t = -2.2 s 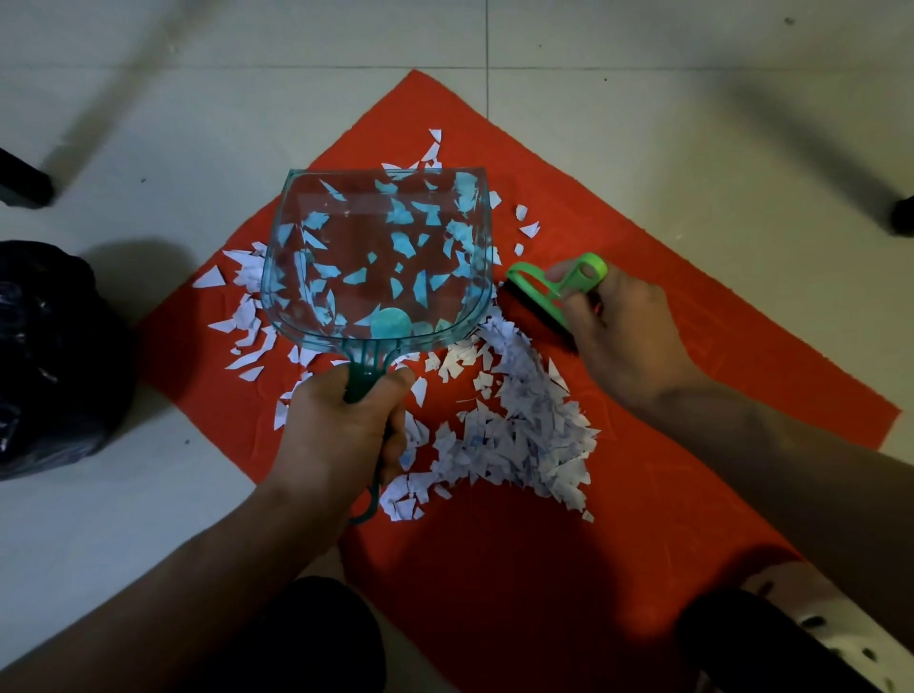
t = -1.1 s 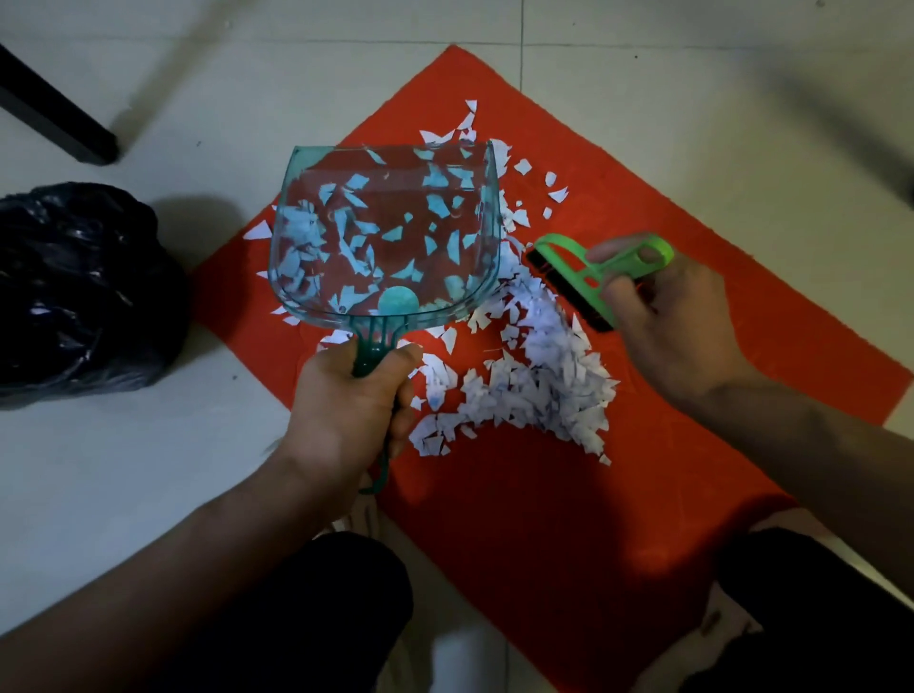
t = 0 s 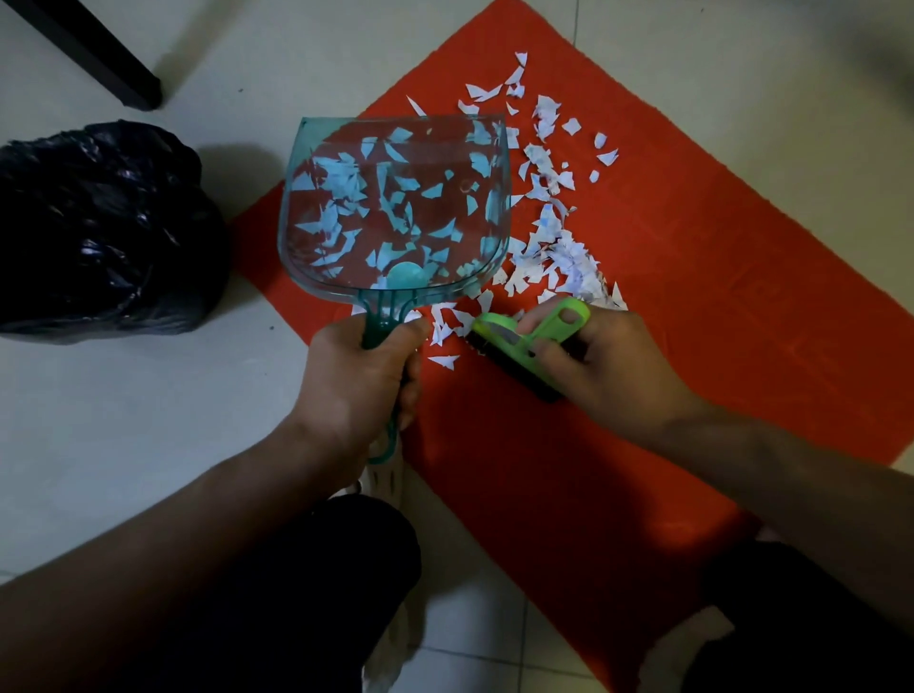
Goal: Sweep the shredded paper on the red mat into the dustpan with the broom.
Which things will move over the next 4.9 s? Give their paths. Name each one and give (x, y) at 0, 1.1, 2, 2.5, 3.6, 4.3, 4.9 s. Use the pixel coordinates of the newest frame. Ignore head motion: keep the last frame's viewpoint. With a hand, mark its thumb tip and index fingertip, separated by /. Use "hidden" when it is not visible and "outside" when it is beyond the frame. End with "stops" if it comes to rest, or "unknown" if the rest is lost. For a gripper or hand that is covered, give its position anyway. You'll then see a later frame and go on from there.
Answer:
translucent teal dustpan: (396, 221) (368, 215) (362, 217) (382, 221) (387, 215) (383, 216) (372, 217)
small green hand brush: (524, 347) (505, 332) (527, 304) (543, 305) (547, 306) (517, 324) (528, 299)
pile of shredded white paper: (568, 274) (558, 260) (551, 243) (556, 245) (558, 248) (559, 254) (553, 238)
left hand: (422, 314)/(412, 361) (400, 309)/(388, 342) (392, 308)/(385, 340) (411, 312)/(396, 354) (416, 306)/(405, 347) (412, 311)/(403, 350) (403, 310)/(394, 348)
right hand: (533, 336)/(516, 333) (518, 320)/(497, 313) (545, 288)/(525, 280) (567, 292)/(546, 285) (570, 290)/(549, 288) (532, 301)/(515, 292) (543, 280)/(526, 277)

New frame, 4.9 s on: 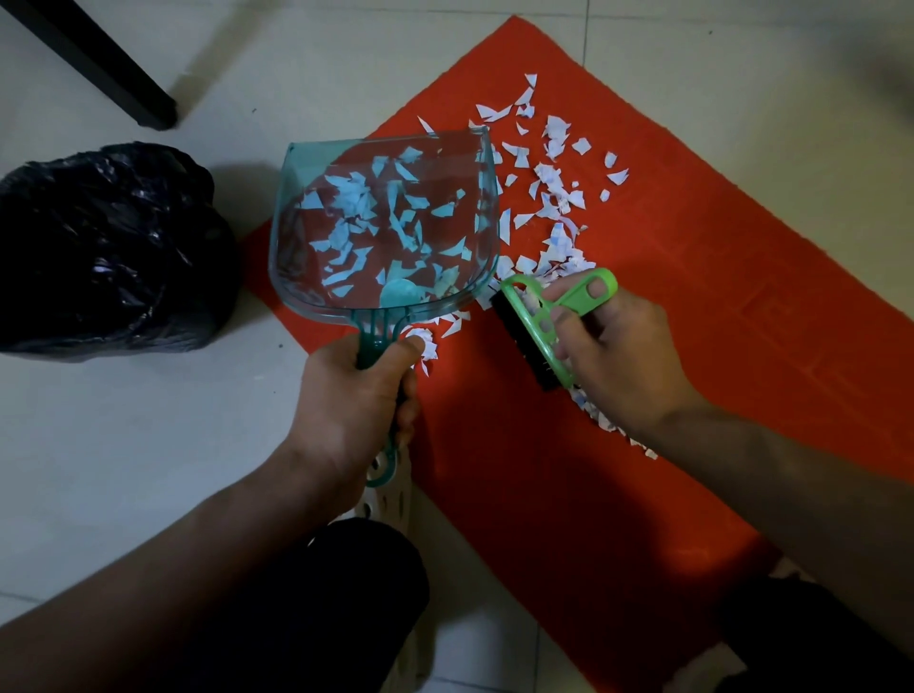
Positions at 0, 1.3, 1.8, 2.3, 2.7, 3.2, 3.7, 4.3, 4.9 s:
translucent teal dustpan: (386, 240) (309, 237) (320, 237) (330, 237) (310, 235) (311, 239) (343, 238) stops
small green hand brush: (541, 321) (425, 373) (452, 352) (487, 334) (445, 334) (474, 331) (508, 340) (479, 351) (520, 310)
pile of shredded white paper: (564, 257) (561, 322) (570, 312) (575, 285) (569, 305) (554, 271) (564, 270) (569, 289) (549, 246)
left hand: (415, 332)/(406, 372) (353, 328)/(343, 366) (364, 329)/(354, 370) (372, 329)/(362, 367) (355, 326)/(346, 367) (355, 330)/(345, 368) (382, 331)/(369, 370) stops
right hand: (557, 302)/(539, 299) (431, 344)/(419, 344) (461, 330)/(444, 324) (501, 308)/(485, 303) (459, 311)/(444, 310) (493, 307)/(477, 306) (528, 321)/(511, 319) (489, 335)/(474, 327) (531, 291)/(515, 287)

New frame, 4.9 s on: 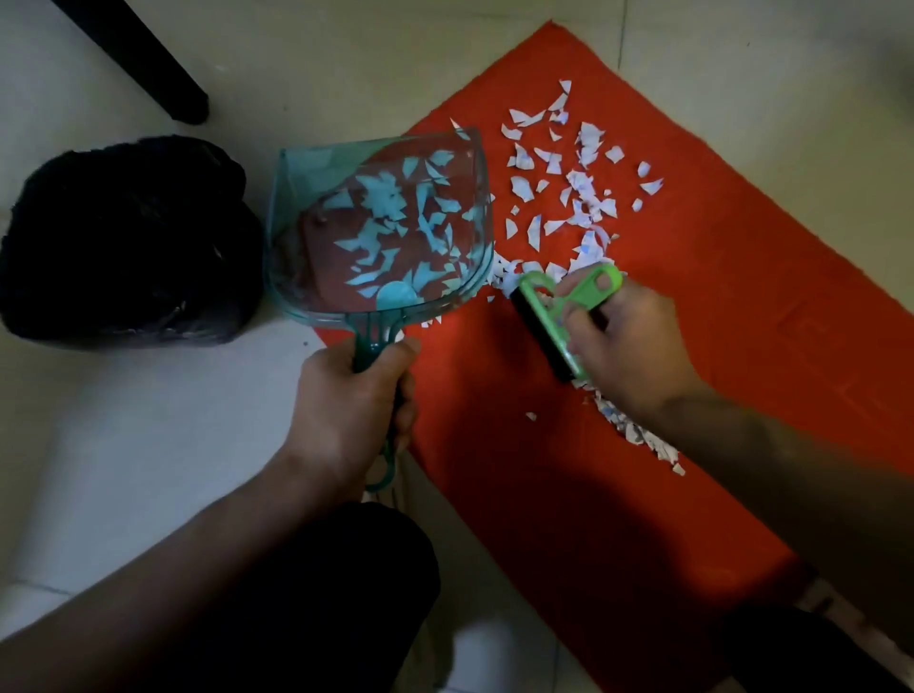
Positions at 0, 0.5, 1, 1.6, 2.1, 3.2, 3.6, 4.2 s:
translucent teal dustpan: (380, 243) (383, 240) (377, 239) (326, 222) (312, 216) (359, 231) (380, 236) (424, 235)
small green hand brush: (556, 319) (557, 317) (556, 326) (459, 319) (427, 335) (522, 293) (533, 308) (555, 309)
pile of shredded white paper: (588, 254) (590, 254) (589, 256) (604, 297) (588, 316) (585, 218) (589, 233) (596, 240)
left hand: (411, 336)/(400, 376) (415, 334)/(406, 373) (413, 333)/(400, 371) (366, 318)/(352, 357) (352, 313)/(335, 348) (393, 326)/(381, 367) (413, 328)/(400, 369) (450, 329)/(436, 373)
right hand: (568, 299)/(551, 295) (569, 300)/(552, 293) (573, 306)/(556, 302) (472, 293)/(454, 289) (436, 303)/(423, 299) (535, 262)/(524, 258) (546, 278)/(532, 275) (573, 285)/(557, 284)

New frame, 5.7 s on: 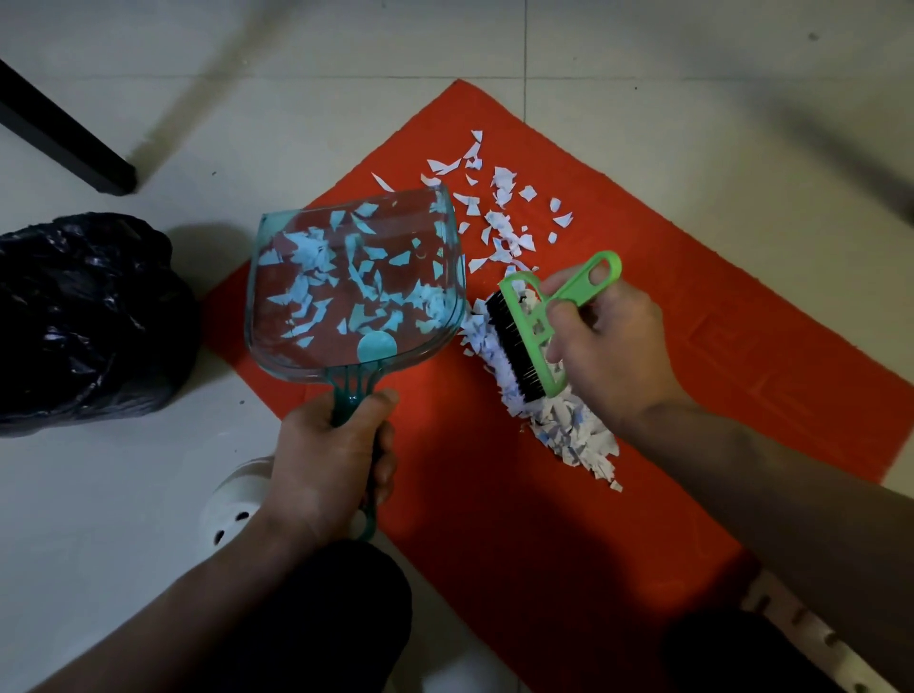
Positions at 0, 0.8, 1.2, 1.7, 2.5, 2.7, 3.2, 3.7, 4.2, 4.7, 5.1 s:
translucent teal dustpan: (356, 299) (409, 248) (417, 233) (413, 217) (398, 215) (400, 207) (407, 210) (418, 192) (415, 190) (410, 190) (385, 185)
small green hand brush: (533, 327) (584, 263) (583, 240) (556, 249) (568, 227) (539, 241) (553, 232) (611, 192) (570, 219) (583, 176) (562, 192)
pile of shredded white paper: (537, 403) (547, 358) (547, 358) (545, 342) (539, 350) (539, 343) (542, 340) (542, 352) (543, 344) stops
left hand: (394, 385)/(380, 435) (437, 341)/(425, 388) (443, 320)/(432, 365) (438, 299)/(430, 341) (426, 293)/(417, 337) (429, 289)/(422, 324) (433, 290)/(423, 330) (442, 274)/(432, 312) (439, 270)/(429, 312) (435, 273)/(425, 312) (414, 269)/(402, 309)
right hand: (555, 297)/(537, 291) (608, 239)/(589, 236) (595, 224)/(587, 228) (566, 240)/(555, 241) (578, 229)/(568, 211) (549, 234)/(540, 240) (564, 226)/(550, 225) (623, 191)/(619, 176) (574, 213)/(567, 219) (593, 176)/(587, 158) (574, 190)/(560, 189)

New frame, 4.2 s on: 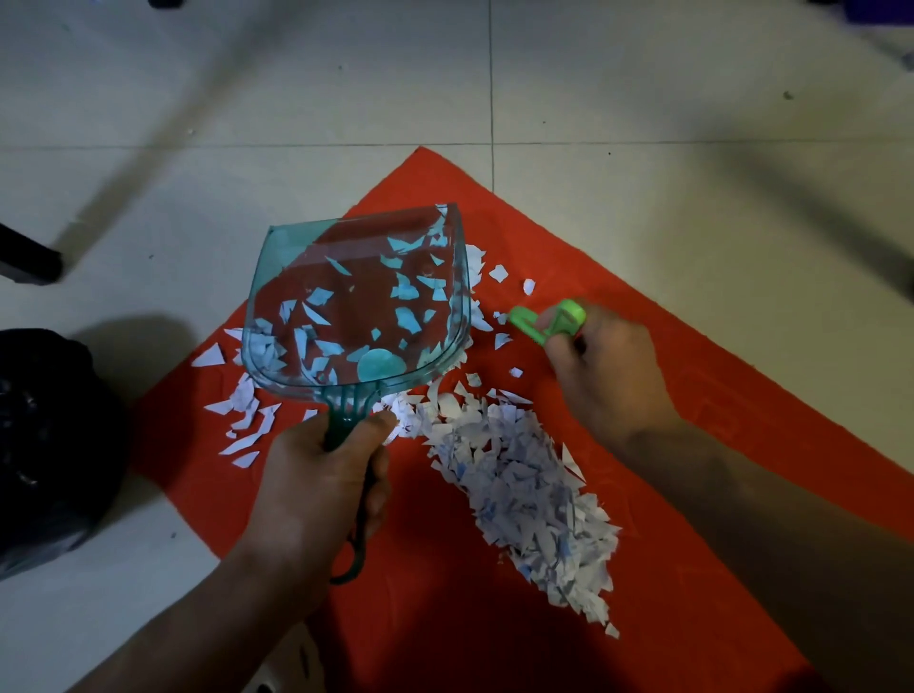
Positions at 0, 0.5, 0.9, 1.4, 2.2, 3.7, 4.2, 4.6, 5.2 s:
translucent teal dustpan: (357, 316) (352, 315) (320, 313) (318, 309) (307, 286) (281, 259) (270, 251) (262, 262) (242, 284)
small green hand brush: (543, 326) (556, 274) (533, 295) (523, 280) (491, 230) (451, 202) (439, 216) (414, 239) (410, 280)
pile of shredded white paper: (517, 483) (514, 481) (509, 481) (505, 479) (502, 466) (477, 437) (482, 437) (482, 440) (477, 447)
left hand: (390, 406)/(377, 464) (384, 409)/(372, 463) (360, 407)/(342, 465) (355, 401)/(343, 455) (343, 370)/(337, 419) (324, 343)/(318, 384) (316, 334)/(313, 379) (311, 344)/(309, 387) (291, 368)/(290, 412)
right hand: (547, 323)/(540, 323) (567, 276)/(560, 253) (546, 295)/(531, 290) (538, 275)/(520, 268) (504, 229)/(493, 215) (465, 196)/(448, 194) (451, 187)/(442, 202) (425, 225)/(411, 236) (428, 263)/(405, 277)

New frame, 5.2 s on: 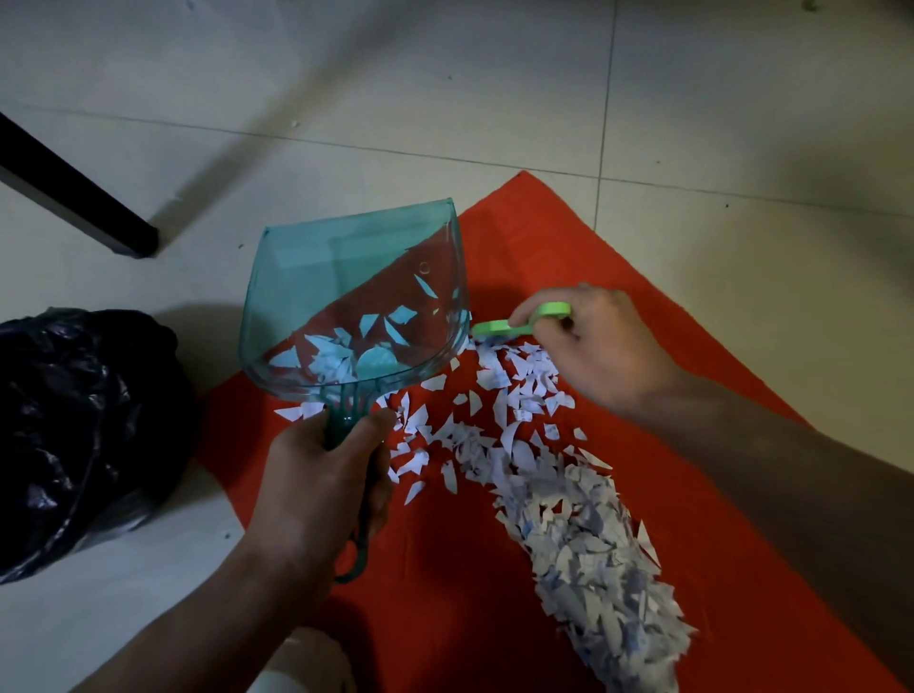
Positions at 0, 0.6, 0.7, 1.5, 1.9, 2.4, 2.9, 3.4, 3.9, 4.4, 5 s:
translucent teal dustpan: (353, 313) (363, 324) (363, 330) (351, 420) (354, 468) (339, 436) (333, 410) (320, 375) (299, 391) (279, 396) (196, 430)
small green hand brush: (514, 326) (551, 337) (561, 328) (607, 416) (605, 464) (574, 404) (564, 394) (545, 367) (559, 366) (543, 394) (383, 538)
pile of shredded white paper: (571, 529) (573, 539) (573, 541) (579, 565) (583, 583) (580, 575) (575, 568) (576, 552) (574, 556) (573, 558) (551, 539)
left hand: (386, 407)/(380, 454) (395, 414)/(384, 466) (397, 422)/(383, 476) (389, 517)/(376, 584) (394, 566)/(373, 646) (376, 532)/(358, 604) (370, 503)/(354, 575) (357, 470)/(342, 527) (341, 484)/(325, 543) (319, 494)/(300, 552) (249, 531)/(233, 580)
right hand: (538, 311)/(509, 322) (577, 329)/(542, 333) (585, 324)/(549, 319) (638, 409)/(598, 399) (640, 465)/(599, 442) (601, 408)/(569, 382) (591, 396)/(560, 374) (571, 353)/(541, 349) (586, 359)/(554, 346) (567, 389)/(538, 375) (396, 511)/(372, 512)

